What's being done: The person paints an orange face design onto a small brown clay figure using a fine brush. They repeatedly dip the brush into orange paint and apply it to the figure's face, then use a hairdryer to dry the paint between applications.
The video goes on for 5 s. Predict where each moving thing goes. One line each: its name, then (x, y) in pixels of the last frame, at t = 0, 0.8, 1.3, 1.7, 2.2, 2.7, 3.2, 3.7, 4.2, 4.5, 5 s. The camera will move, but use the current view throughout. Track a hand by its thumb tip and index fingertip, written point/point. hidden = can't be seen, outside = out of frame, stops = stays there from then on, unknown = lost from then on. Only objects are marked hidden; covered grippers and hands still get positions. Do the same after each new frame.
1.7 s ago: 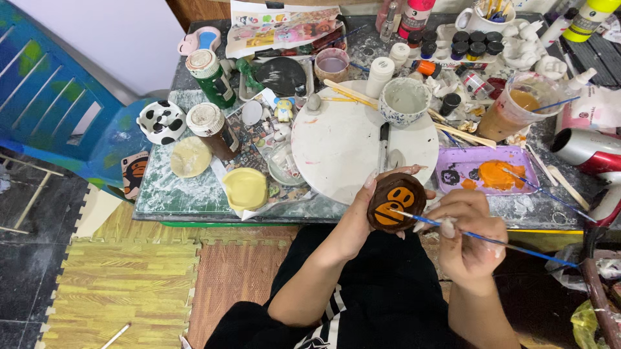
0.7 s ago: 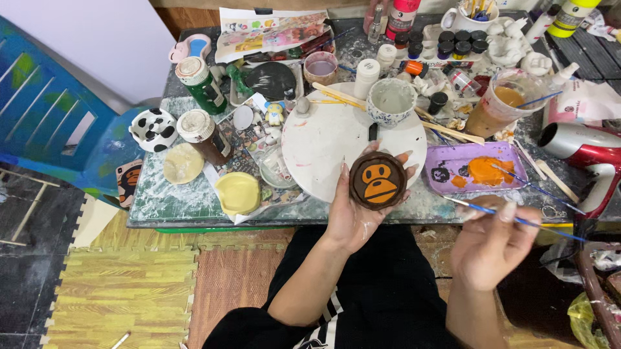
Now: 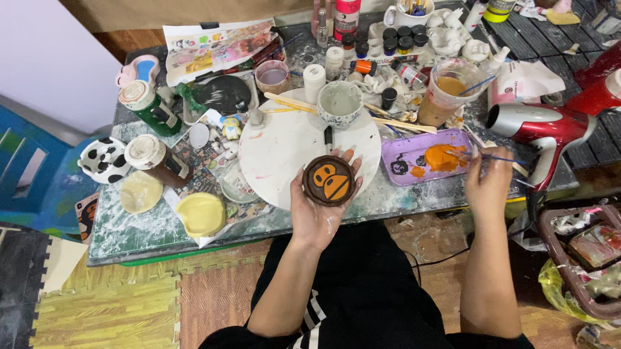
brown clay figure with orange monkey face: (329, 181) (329, 180) (337, 196) (333, 199) (346, 196) (340, 198) (330, 193) (328, 201) stops
fine blue paintbrush: (482, 156) (503, 152) (479, 228) (458, 226) (392, 187) (412, 201) (390, 200) (427, 211) (407, 226) (405, 226) (402, 227)
left hand: (302, 167)/(337, 151) (300, 168)/(330, 142) (306, 178)/(342, 159) (289, 184)/(333, 160) (312, 193)/(336, 163) (308, 190)/(334, 157) (300, 189)/(315, 154) (295, 192)/(321, 167) stops
right hand: (476, 153)/(482, 157) (488, 144)/(491, 149) (453, 214)/(467, 215) (439, 211)/(456, 214) (401, 183)/(385, 167) (410, 195)/(405, 198) (393, 196)/(387, 194) (419, 204)/(420, 205) (380, 213)/(399, 209) (377, 211)/(395, 209) (374, 212)/(392, 209)

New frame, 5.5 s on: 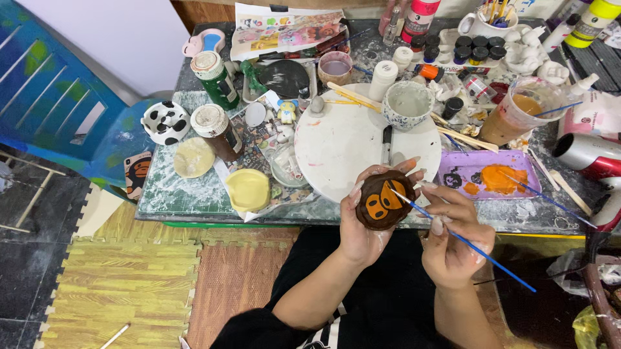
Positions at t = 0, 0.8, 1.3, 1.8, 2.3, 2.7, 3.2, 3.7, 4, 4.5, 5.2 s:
right hand: (432, 218)/(454, 219) (435, 226)/(460, 226) (431, 227)/(456, 227) (430, 228)/(455, 227) (431, 228)/(455, 227) (433, 227)/(455, 228) (434, 224)/(457, 225) (435, 223)/(457, 224) (433, 223)/(457, 225) (439, 227)/(463, 229) (432, 229)/(455, 229)

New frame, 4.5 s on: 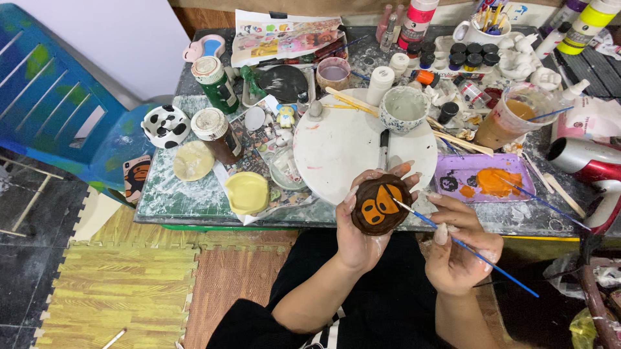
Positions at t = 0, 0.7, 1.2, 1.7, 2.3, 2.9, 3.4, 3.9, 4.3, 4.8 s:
fine blue paintbrush: (465, 247) (455, 246) (467, 250) (456, 244) (520, 240) (456, 253) (472, 258) (460, 249) (460, 253) (458, 255)
left hand: (350, 191)/(381, 172) (351, 193)/(382, 172) (349, 189)/(378, 170) (347, 190)/(376, 170) (349, 166)/(396, 159) (361, 171)/(406, 163) (359, 169)/(405, 163) stops
right hand: (435, 228)/(458, 229) (428, 229)/(450, 229) (436, 226)/(461, 231) (428, 226)/(450, 228) (512, 231)/(512, 238) (432, 230)/(447, 234) (444, 239)/(465, 240) (437, 228)/(454, 231) (434, 233)/(444, 239) (430, 228)/(444, 238)

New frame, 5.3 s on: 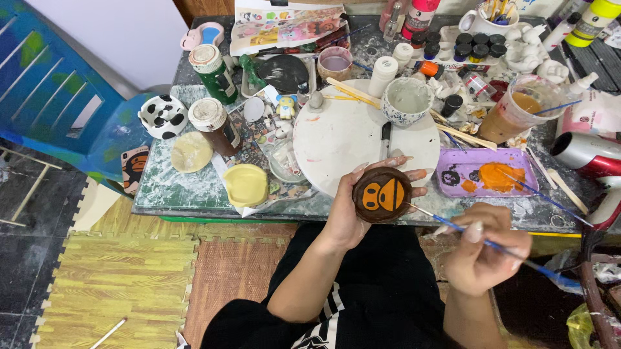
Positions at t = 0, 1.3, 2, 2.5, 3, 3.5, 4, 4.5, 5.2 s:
brown clay figure with orange monkey face: (381, 194) (373, 177) (381, 180) (375, 181) (364, 172) (365, 173) (369, 178) (390, 193) (393, 200)
fine blue paintbrush: (495, 246) (534, 175) (547, 201) (613, 196) (557, 172) (543, 171) (565, 181) (564, 214) (484, 276)
left hand: (359, 165)/(405, 158) (350, 155)/(389, 143) (350, 155)/(394, 143) (347, 158)/(388, 147) (336, 150)/(374, 140) (337, 151)/(374, 141) (339, 156)/(383, 145) (358, 171)/(398, 165) (360, 171)/(411, 165)
right hand: (471, 224)/(489, 230) (519, 169)/(524, 176) (545, 199)/(533, 202) (589, 180)/(582, 189) (534, 165)/(540, 171) (526, 167)/(531, 171) (549, 166)/(551, 178) (563, 200)/(546, 226) (448, 247)/(460, 248)

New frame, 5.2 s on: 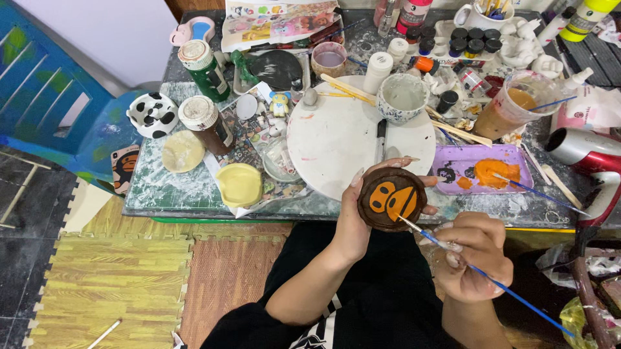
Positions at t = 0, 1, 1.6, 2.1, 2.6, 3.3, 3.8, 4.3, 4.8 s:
fine blue paintbrush: (483, 274) (487, 269) (492, 265) (483, 270) (487, 264) (527, 280) (488, 279) (505, 278) (480, 270)
right hand: (447, 246)/(459, 247) (447, 242)/(457, 240) (456, 242)/(472, 239) (442, 244)/(450, 245) (449, 231)/(457, 240) (501, 260)/(510, 257) (451, 246)/(458, 251) (473, 256)/(487, 256) (436, 237)/(451, 242)

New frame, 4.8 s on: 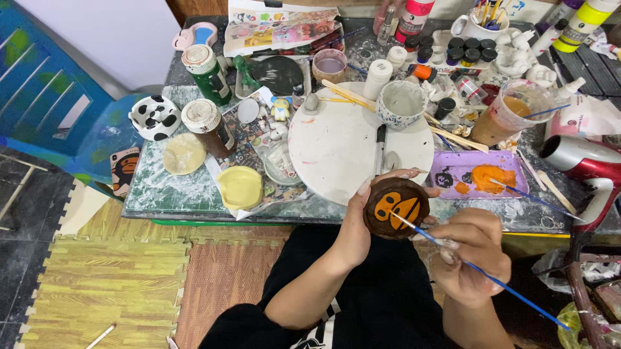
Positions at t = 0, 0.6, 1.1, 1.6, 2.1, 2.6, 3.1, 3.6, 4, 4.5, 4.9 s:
brown clay figure with orange monkey face: (396, 207) (392, 204) (367, 175) (346, 170) (334, 165) (307, 163) (195, 172) (231, 181) (330, 174) (397, 167) (419, 167)
fine blue paintbrush: (480, 271) (511, 270) (517, 207) (460, 186) (423, 171) (403, 156) (413, 141) stops
red and silver hairdryer: (590, 165) (590, 165) (590, 165) (590, 165) (590, 165) (590, 165) (590, 165) (590, 165) (590, 165) (615, 157) (613, 162)
left hand: (361, 180)/(417, 174) (360, 174)/(414, 170) (349, 150)/(376, 156) (328, 140)/(363, 148) (309, 138)/(354, 138) (277, 142)/(319, 130) (153, 178)/(183, 138) (196, 182)/(225, 154) (299, 163)/(330, 156) (371, 146)/(414, 148) (396, 146)/(433, 148)
right hand: (437, 239)/(452, 245) (482, 245)/(490, 246) (520, 197)/(516, 205) (466, 188)/(469, 185) (429, 189)/(434, 182) (418, 168)/(415, 154) (384, 174)/(389, 162) (306, 205)/(304, 167) (330, 202)/(354, 151) (571, 184)/outside (590, 186)/(595, 187)

